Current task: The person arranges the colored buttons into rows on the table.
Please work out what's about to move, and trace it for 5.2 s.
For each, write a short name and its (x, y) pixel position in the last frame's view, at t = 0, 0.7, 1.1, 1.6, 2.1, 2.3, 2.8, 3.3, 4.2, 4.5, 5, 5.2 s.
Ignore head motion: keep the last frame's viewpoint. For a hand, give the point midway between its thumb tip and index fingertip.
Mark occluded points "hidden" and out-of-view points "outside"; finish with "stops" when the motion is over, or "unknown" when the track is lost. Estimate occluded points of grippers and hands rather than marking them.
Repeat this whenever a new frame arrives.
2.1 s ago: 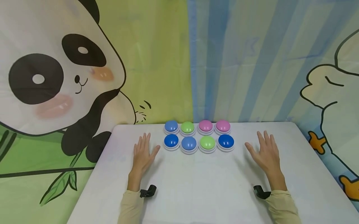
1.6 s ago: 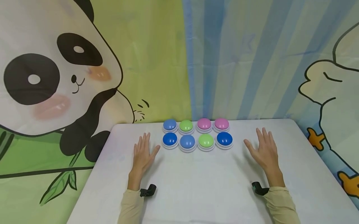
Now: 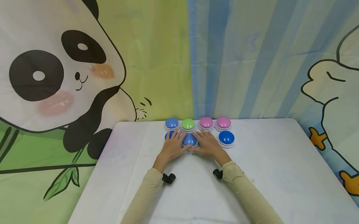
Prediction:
light blue button: (190, 142) (190, 141) (190, 141) (190, 142) (189, 143) (188, 142) (186, 140) (183, 143) (179, 164) (178, 173) (176, 182) (174, 183)
left hand: (187, 139) (190, 140) (190, 140) (190, 142) (190, 142) (189, 141) (186, 140) (184, 142) (180, 165) (180, 174) (177, 183) (176, 184)
right hand: (190, 142) (190, 143) (190, 142) (190, 143) (190, 143) (190, 142) (187, 141) (184, 144) (180, 165) (179, 176) (176, 186) (175, 186)

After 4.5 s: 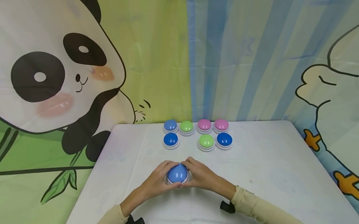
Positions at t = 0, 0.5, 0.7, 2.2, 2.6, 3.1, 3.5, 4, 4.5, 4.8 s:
light blue button: (178, 174) (175, 183) stops
left hand: (179, 175) (176, 184) (176, 185) (174, 186) (174, 186) (173, 185) (166, 166) (167, 142) stops
right hand: (178, 177) (175, 187) (174, 187) (174, 188) (174, 188) (175, 189) (179, 172) (172, 144) (170, 142) (170, 142)

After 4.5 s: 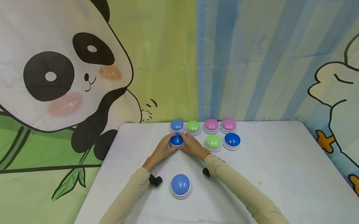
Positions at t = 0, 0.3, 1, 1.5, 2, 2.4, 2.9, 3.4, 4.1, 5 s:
dark blue button: (177, 141) (177, 141) (176, 140) (176, 139) (177, 140) (177, 141) (180, 143) (182, 147) (188, 157) (202, 166)
left hand: (176, 142) (176, 142) (174, 140) (174, 140) (175, 141) (176, 142) (177, 144) (179, 149) (186, 160) (200, 171)
right hand: (177, 142) (177, 141) (176, 140) (176, 139) (177, 141) (178, 142) (180, 144) (182, 150) (189, 160) (202, 170)

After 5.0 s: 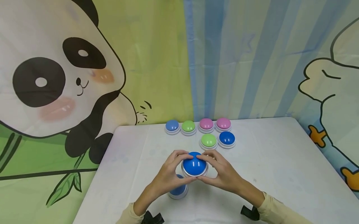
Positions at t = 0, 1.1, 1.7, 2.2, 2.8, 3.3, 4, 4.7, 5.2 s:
dark blue button: (195, 166) (204, 179) stops
left hand: (194, 170) (204, 183) (207, 183) (207, 181) (205, 180) (200, 159) (207, 141) (205, 140) (204, 144)
right hand: (196, 169) (204, 182) (206, 183) (206, 182) (207, 182) (209, 165) (208, 142) (206, 141) (207, 144)

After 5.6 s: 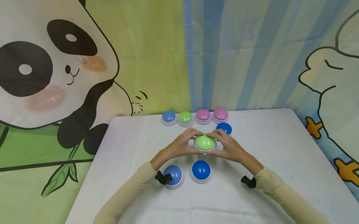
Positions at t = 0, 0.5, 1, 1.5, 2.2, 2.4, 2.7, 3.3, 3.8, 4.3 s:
green button: (205, 144) (206, 146) (213, 152) (220, 160) (229, 166) (231, 167) (233, 167) (233, 168) (232, 171) (233, 172)
left hand: (202, 145) (203, 149) (210, 156) (217, 164) (225, 169) (227, 170) (230, 170) (231, 171) (231, 173) (232, 174)
right hand: (206, 146) (206, 149) (214, 156) (221, 164) (229, 169) (232, 170) (234, 170) (233, 172) (232, 173) (233, 175)

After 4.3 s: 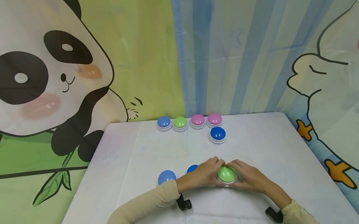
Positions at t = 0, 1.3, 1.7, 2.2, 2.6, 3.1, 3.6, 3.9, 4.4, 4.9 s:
dark blue button: (218, 135) (218, 135) (218, 135) (217, 134) (217, 133) (218, 134) (218, 148) (220, 149) (234, 154) (250, 158)
left hand: (225, 177) (214, 135) (214, 137) (213, 135) (213, 134) (213, 136) (213, 150) (214, 153) (229, 157) (245, 161)
right hand: (226, 177) (221, 137) (218, 136) (217, 135) (217, 135) (219, 137) (220, 151) (222, 153) (236, 158) (253, 163)

